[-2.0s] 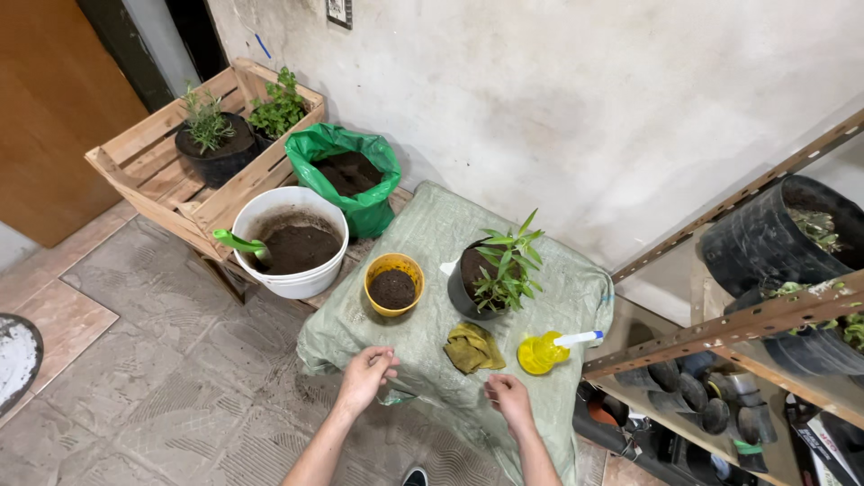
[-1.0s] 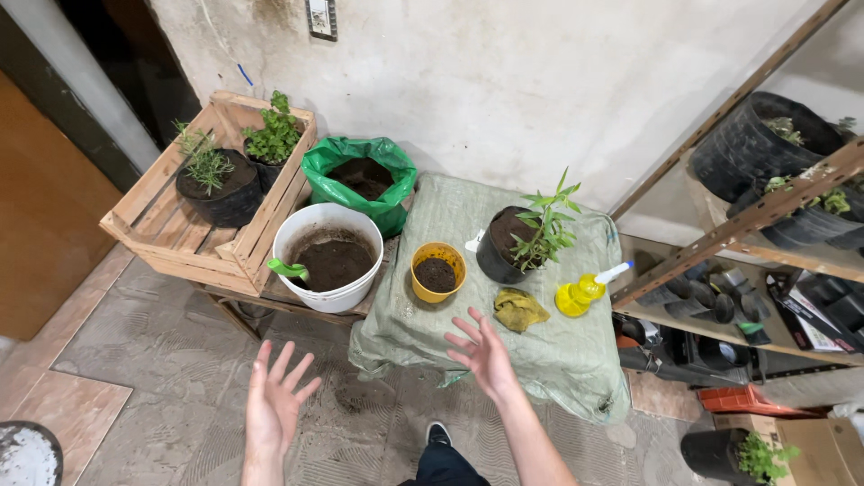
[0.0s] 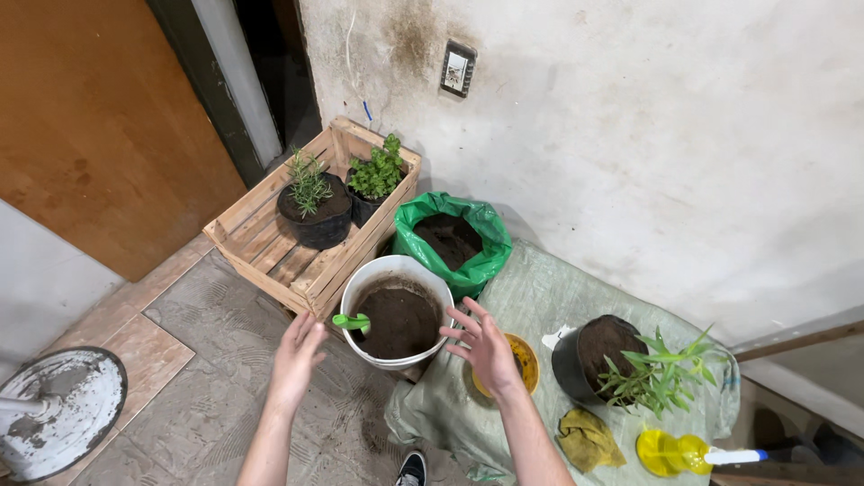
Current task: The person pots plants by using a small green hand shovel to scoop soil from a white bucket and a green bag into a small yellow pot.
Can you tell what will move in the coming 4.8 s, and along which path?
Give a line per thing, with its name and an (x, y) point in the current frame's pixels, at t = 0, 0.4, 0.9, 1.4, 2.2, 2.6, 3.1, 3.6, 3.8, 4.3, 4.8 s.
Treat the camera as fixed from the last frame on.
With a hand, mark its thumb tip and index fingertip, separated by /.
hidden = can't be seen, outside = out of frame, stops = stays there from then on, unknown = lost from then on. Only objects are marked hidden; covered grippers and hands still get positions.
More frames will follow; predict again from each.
small green hand shovel: (356, 324) (373, 325) (414, 313) (435, 303) hidden hidden (475, 251) (475, 253) (475, 246) (471, 246) (467, 247)
left hand: (319, 324)/(305, 309) (379, 331)/(377, 320) (426, 334)/(426, 324) (389, 242)/(370, 225) (383, 245)/(369, 238) stops
right hand: (486, 315)/(464, 298) (430, 330)/(419, 332) (416, 329)/(414, 331) (436, 336)/(441, 332) (477, 260)/(477, 263) (472, 262)/(470, 264) (471, 262)/(468, 265) (475, 259)/(472, 269) stops

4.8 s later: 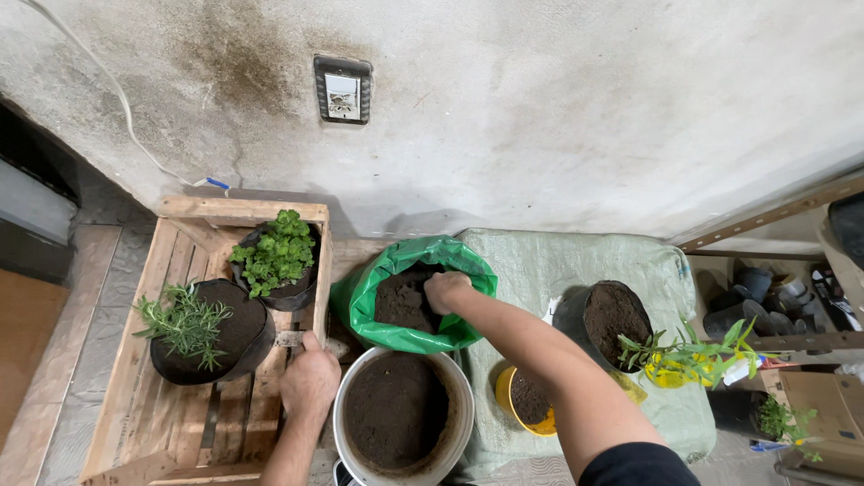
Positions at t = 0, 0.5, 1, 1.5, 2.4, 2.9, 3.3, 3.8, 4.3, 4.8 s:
small green hand shovel: (427, 288) (436, 294) (459, 298) (532, 323) (593, 417) (574, 412) (572, 411) (567, 405) stops
right hand: (446, 301)/(441, 300) (466, 296)/(471, 304) (490, 307)/(491, 313) (553, 349)/(560, 340) (615, 443)/(622, 450) (592, 435)/(600, 440) (591, 436)/(599, 439) (583, 429)/(592, 427) (584, 427)/(582, 418) (591, 416)/(589, 421)

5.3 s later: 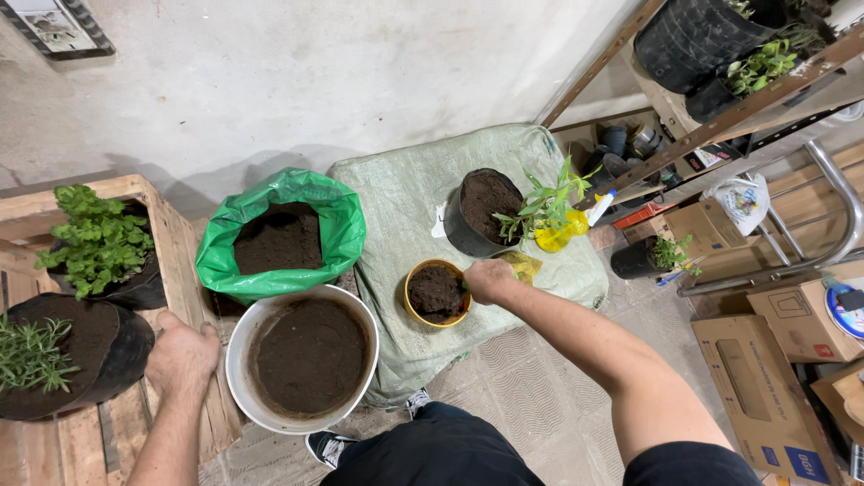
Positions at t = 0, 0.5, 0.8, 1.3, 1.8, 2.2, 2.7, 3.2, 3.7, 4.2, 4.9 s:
small green hand shovel: (458, 286) (457, 282) (458, 275) (465, 276) (465, 278) (465, 277) (423, 287) (340, 345) (347, 347) stops
left hand: (204, 324)/(174, 331) (204, 325)/(171, 329) (205, 325)/(172, 329) (204, 324)/(173, 329) (218, 358)/(161, 343) (202, 398)/(164, 418) (195, 389)/(180, 422) (195, 391)/(179, 429) (191, 390)/(172, 428) (188, 393)/(165, 438) (189, 393)/(150, 435)
right hand: (483, 286)/(487, 293) (479, 275)/(482, 292) (483, 279)/(487, 287) (489, 285)/(493, 280) (480, 304)/(490, 301) (489, 300)/(496, 293) (444, 310)/(446, 295) (355, 368)/(353, 335) (464, 319)/(464, 322) (440, 310)/(443, 302) (438, 311)/(436, 301)

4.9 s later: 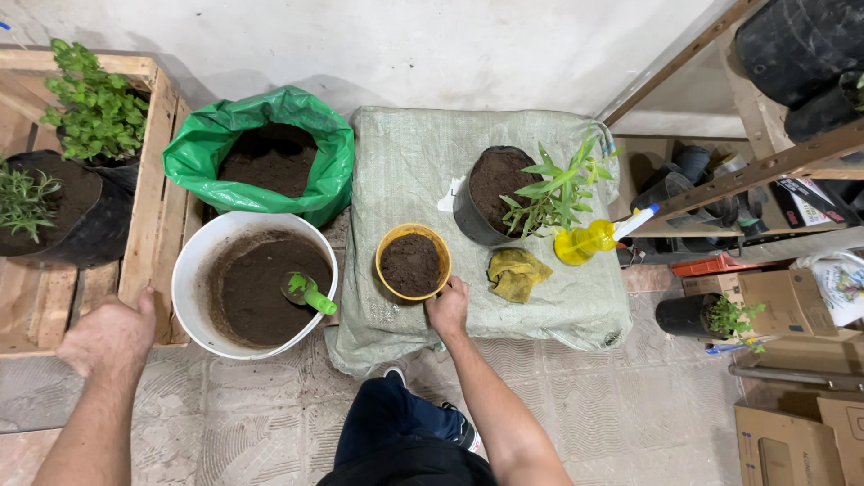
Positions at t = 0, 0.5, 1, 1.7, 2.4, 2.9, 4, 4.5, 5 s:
crumpled yellow cloth: (517, 273) (517, 273) (517, 273) (517, 273) (517, 273) (517, 273) (512, 275) (571, 323) (497, 309)
left hand: (147, 283)/(105, 312) (148, 284)/(116, 316) (149, 285)/(119, 317) (149, 284)/(120, 318) (154, 283)/(125, 311) stops
right hand: (429, 290)/(431, 281) (436, 293)/(438, 287) (441, 302)/(440, 297) (444, 299)/(441, 292) (468, 254)/(468, 242) (441, 304)/(442, 284) (497, 291)/(494, 266) (538, 336)/(545, 318) (495, 341)/(493, 342)

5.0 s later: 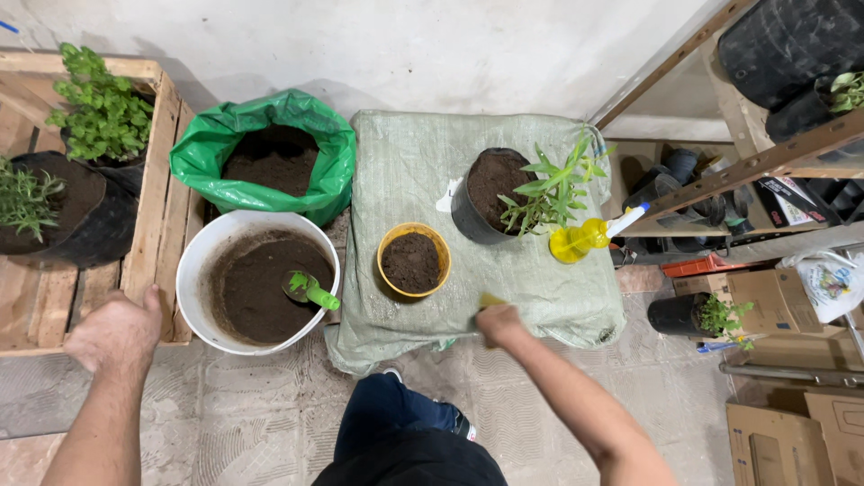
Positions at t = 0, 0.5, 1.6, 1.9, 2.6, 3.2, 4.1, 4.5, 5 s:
small green hand shovel: (309, 289) (309, 289) (442, 253) (436, 241) (439, 240) (431, 253) (428, 191) (299, 147) (293, 144)
crumpled yellow cloth: (491, 306) (473, 277) stops
left hand: (150, 283)/(120, 312) (157, 283)/(132, 316) (155, 283)/(133, 315) (154, 283)/(131, 314) (155, 283)/(132, 314) (155, 284)/(133, 312) (158, 284)/(138, 314) (161, 290)/(140, 310) (171, 292)/(138, 305)
right hand: (490, 340)/(488, 340) (375, 302)/(383, 278) (450, 236)/(451, 237) (442, 228)/(445, 225) (439, 229)/(444, 229) (433, 236)/(439, 238) (480, 165)/(475, 165) (313, 165)/(309, 148) (312, 161)/(310, 152)

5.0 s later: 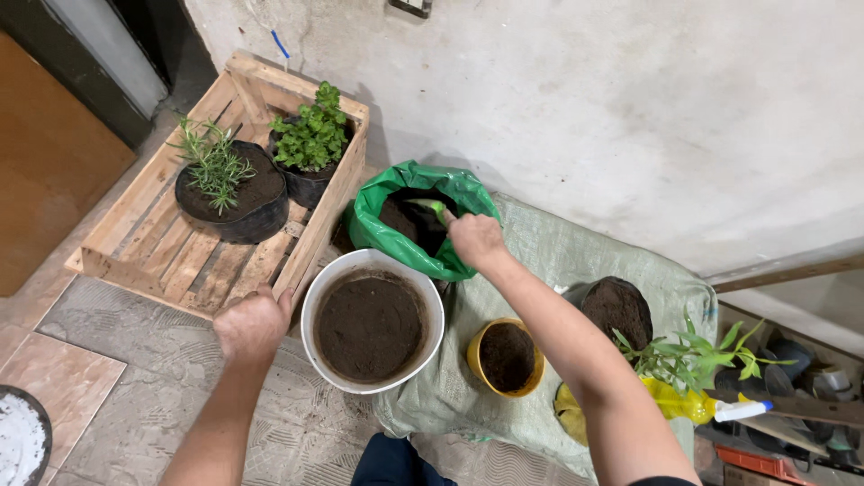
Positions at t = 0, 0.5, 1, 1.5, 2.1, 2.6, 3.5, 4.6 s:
small green hand shovel: (440, 212) (438, 210) (436, 222) (430, 222) (433, 235) (443, 229) (520, 271) (535, 378)
right hand: (450, 232)/(449, 222) (455, 226)/(454, 229) (440, 237)/(448, 233) (444, 230)/(443, 235) (438, 245)/(437, 240) (458, 246)/(456, 233) (548, 303)/(541, 275) (542, 417)/(549, 394)

